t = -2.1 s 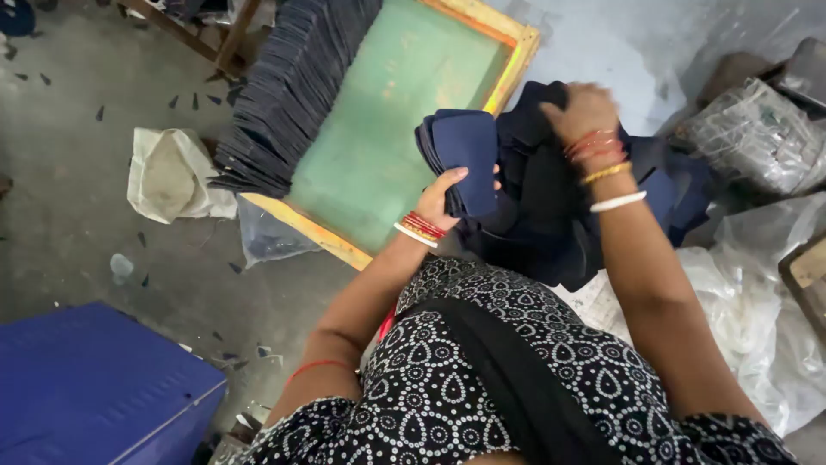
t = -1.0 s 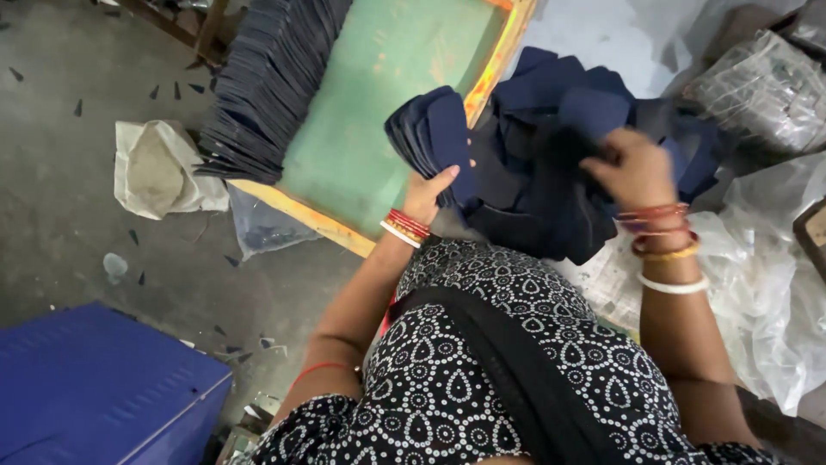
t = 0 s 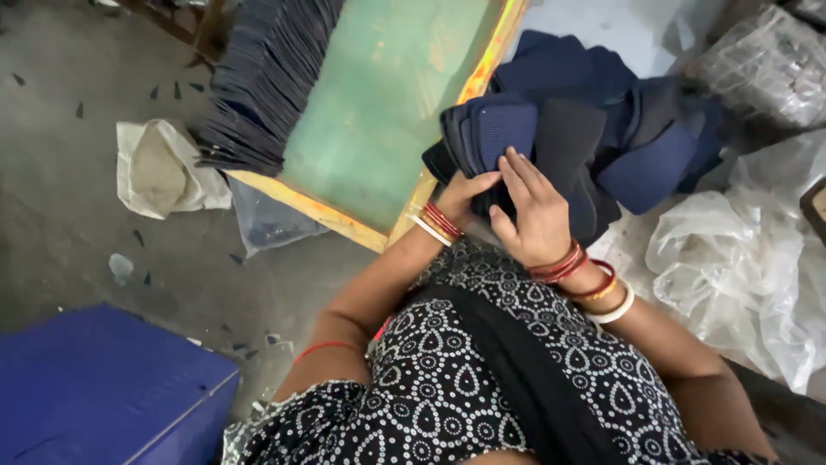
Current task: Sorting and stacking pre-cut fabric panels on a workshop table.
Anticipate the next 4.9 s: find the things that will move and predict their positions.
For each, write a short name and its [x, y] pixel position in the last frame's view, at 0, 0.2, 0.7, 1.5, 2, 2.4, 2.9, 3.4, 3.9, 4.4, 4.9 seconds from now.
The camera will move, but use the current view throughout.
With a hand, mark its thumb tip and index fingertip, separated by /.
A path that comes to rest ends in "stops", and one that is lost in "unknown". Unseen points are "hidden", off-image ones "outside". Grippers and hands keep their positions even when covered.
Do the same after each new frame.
stack of navy fabric panels: [488, 139] [477, 142] [471, 132] [511, 151] [505, 144] [505, 145] [508, 143] [507, 140] [525, 151] [427, 92] [465, 138]
navy fabric panel: [568, 145] [567, 139] [512, 132] [523, 154] hidden hidden hidden hidden hidden hidden hidden
navy fabric panel: [648, 171] [648, 171] [648, 171] [632, 160] [550, 154] [524, 152] hidden hidden hidden hidden hidden
navy fabric panel: hidden hidden hidden hidden [669, 138] [663, 135] [557, 152] [524, 142] hidden hidden hidden
navy fabric panel: hidden hidden hidden hidden hidden hidden [652, 129] [647, 119] [551, 149] [438, 93] hidden
navy fabric panel: hidden hidden hidden hidden hidden hidden hidden hidden hidden [545, 188] [556, 143]
left hand: [492, 179]/[502, 152] [482, 169]/[481, 145] [492, 173]/[487, 144] [509, 169]/[498, 133] [510, 159]/[497, 130] [506, 167]/[491, 132] [508, 163]/[509, 138] [506, 167]/[489, 131] [512, 167]/[518, 138] [439, 117]/[433, 91] [460, 159]/[458, 132]
right hand: [499, 207]/[510, 159] [550, 160]/[561, 136] [524, 169]/[540, 131] [625, 189]/[614, 144] [570, 139]/[582, 126] [640, 143]/[709, 102] [573, 189]/[543, 183] [629, 135]/[671, 100] [573, 168]/[551, 169] [533, 201]/[538, 164] [586, 157]/[588, 153]

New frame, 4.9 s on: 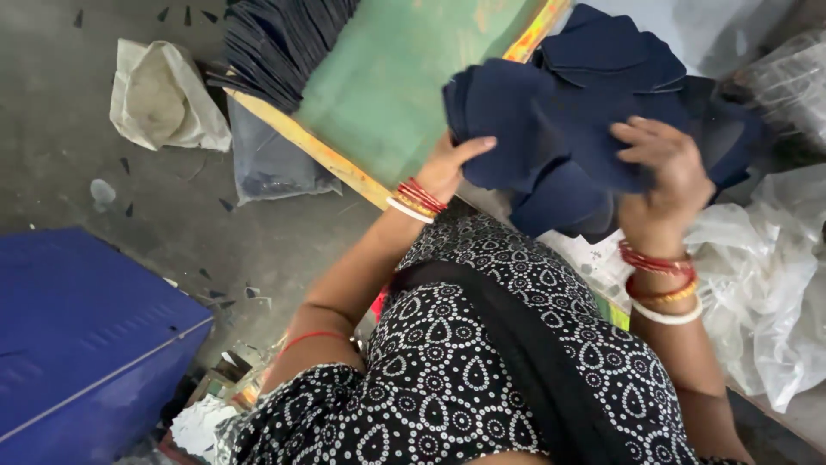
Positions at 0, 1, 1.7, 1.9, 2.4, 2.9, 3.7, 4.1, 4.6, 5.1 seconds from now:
stack of navy fabric panels: [497, 119] [431, 103] [459, 98] [468, 100] [538, 179] [492, 153] [433, 109] [431, 131] [428, 119] [419, 138]
navy fabric panel: [596, 139] [439, 112] hidden hidden hidden hidden hidden hidden hidden hidden
navy fabric panel: hidden [536, 110] [473, 111] [481, 115] hidden hidden hidden hidden hidden hidden
left hand: [489, 140]/[490, 111] [447, 130]/[418, 104] [466, 128]/[430, 92] [468, 132]/[443, 91] [509, 190]/[519, 143] [470, 200]/[463, 114] [434, 147]/[412, 80] [417, 156]/[410, 97] [421, 158]/[397, 97] [416, 153]/[403, 107]
right hand: [624, 160]/[628, 156] [546, 130]/[561, 125] [564, 191]/[591, 174] [561, 208]/[586, 188] [563, 176]/[595, 107] [499, 183]/[534, 88] [439, 143]/[442, 57] [441, 153]/[426, 82] [442, 142]/[441, 59] [429, 157]/[397, 92]

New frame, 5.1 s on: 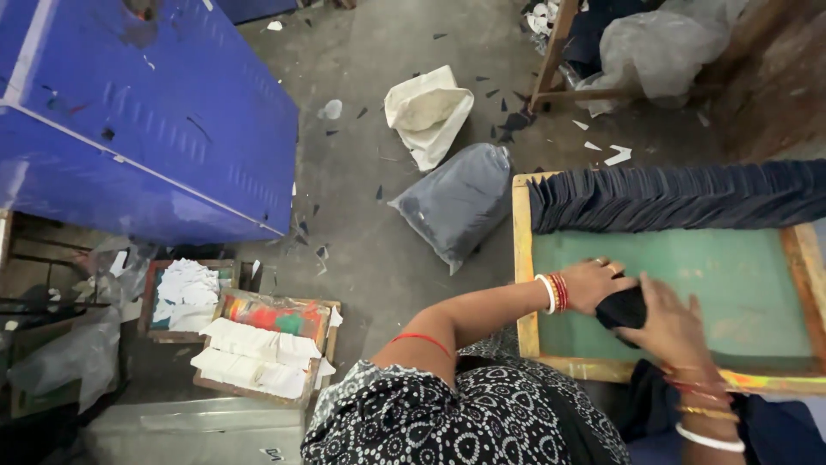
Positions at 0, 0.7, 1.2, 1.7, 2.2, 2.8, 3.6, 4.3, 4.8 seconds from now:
stack of navy fabric panels: [625, 309] [678, 293] [690, 295] [663, 300] [597, 280] [606, 296] [690, 362] [638, 348] [658, 352]
left hand: [603, 311]/[637, 279] [660, 292]/[628, 277] [693, 297]/[654, 293] [639, 311]/[653, 266] [578, 297]/[591, 252] [581, 309]/[603, 265] [561, 256]/[572, 250] [586, 268]/[609, 250] [589, 271]/[610, 255]
right hand: [617, 328]/[654, 270] [690, 293]/[702, 311] [706, 302]/[716, 304] [654, 317]/[671, 293] [585, 301]/[607, 269] [596, 321]/[625, 288] [645, 361]/[690, 369] [599, 355]/[634, 354] [655, 361]/[665, 373]

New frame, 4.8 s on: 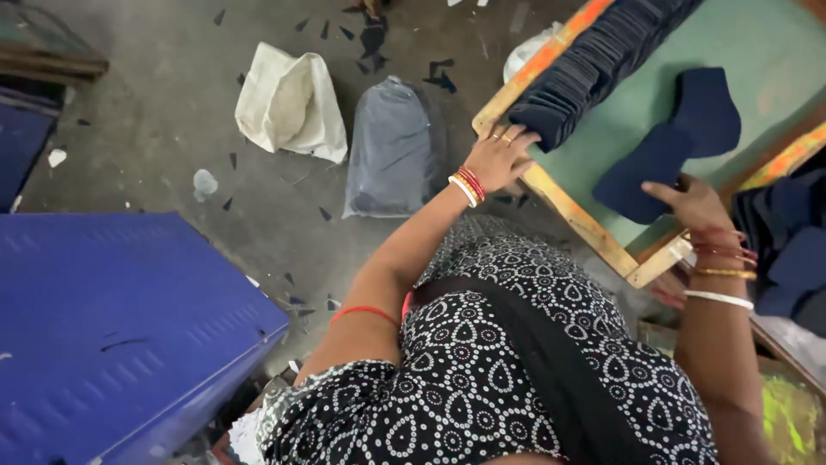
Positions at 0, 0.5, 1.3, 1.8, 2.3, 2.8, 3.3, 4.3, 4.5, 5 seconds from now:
long row of upright navy panels: [600, 58] [600, 58] [611, 73] [604, 76] [615, 66] [616, 66] [621, 64] [606, 69] stops
left hand: [533, 163]/[536, 136] [536, 160]/[537, 132] [494, 137]/[490, 108] [513, 137]/[515, 109] [518, 135]/[521, 102] [520, 144]/[524, 98] [519, 130]/[526, 107] [512, 125]/[521, 101] [511, 129]/[520, 104] [531, 175]/[501, 100]
right hand: [647, 180]/[664, 178] [636, 177]/[668, 180] [536, 143]/[574, 138] [536, 147]/[569, 140] [537, 154]/[571, 130] [527, 152]/[567, 126] [541, 154]/[580, 130] [537, 154]/[575, 129] [539, 155]/[574, 135] [569, 169]/[585, 149]

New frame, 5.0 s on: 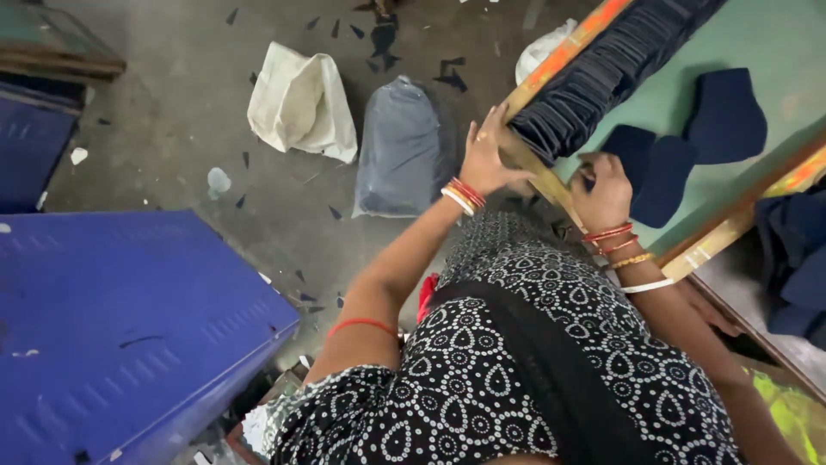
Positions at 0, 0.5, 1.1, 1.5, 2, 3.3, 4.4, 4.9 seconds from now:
stack of navy fabric panels: [649, 174] [649, 174] [649, 174] [649, 174] [649, 174] [657, 174] [601, 204] [603, 183]
long row of upright navy panels: [613, 71] [615, 81] [611, 70] [601, 79] [597, 79] [554, 27] stops
left hand: [534, 179]/[503, 105] [565, 163]/[516, 112] [533, 89]/[549, 80] [553, 89]/[570, 64] [534, 113]/[547, 80] [597, 186]/[607, 158] [594, 179]/[587, 141] [601, 164]/[595, 129]
right hand: [573, 173]/[589, 153] [568, 196]/[558, 185] [564, 177]/[554, 179] [569, 157]/[584, 150] [546, 169]/[543, 170] [622, 165]/[636, 163] [628, 167]/[629, 121] [614, 154]/[614, 119]

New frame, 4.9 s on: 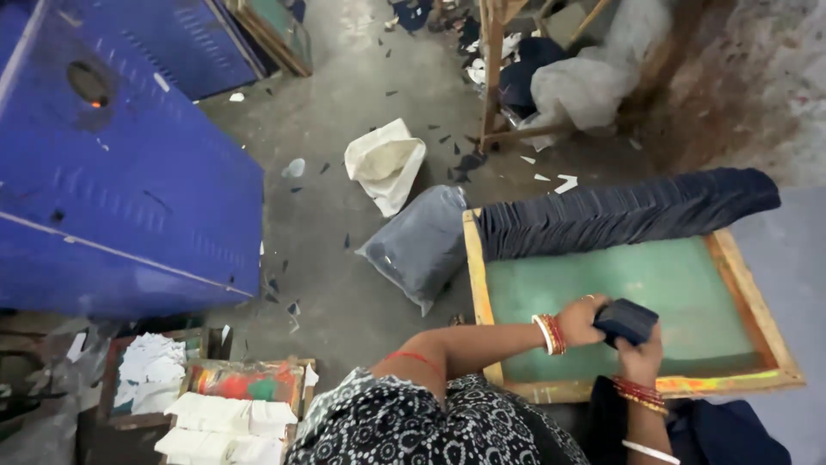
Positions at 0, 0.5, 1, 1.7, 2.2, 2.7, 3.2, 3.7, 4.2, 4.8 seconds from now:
stack of navy fabric panels: [626, 322] [634, 304] [644, 301] outside outside outside outside hidden hidden hidden
small navy fabric panel: hidden hidden hidden hidden hidden hidden [639, 364] [640, 354] [678, 350] [613, 324]
left hand: [604, 334]/[617, 306] [606, 332]/[610, 300] [601, 333]/[612, 307] [568, 324]/[583, 306] [566, 318]/[576, 308] [560, 323]/[570, 312] [585, 330]/[593, 319] [604, 354]/[609, 329] [641, 329]/[649, 348] [617, 345]/[626, 349]
right hand: [616, 336]/[633, 312] [620, 336]/[649, 312] [615, 342]/[637, 318] [744, 280]/[788, 277] [743, 268]/[824, 281] [739, 313]/[799, 309] [747, 433]/[764, 427] [651, 376]/[673, 367] [692, 391]/[702, 378] [688, 444]/[716, 441]

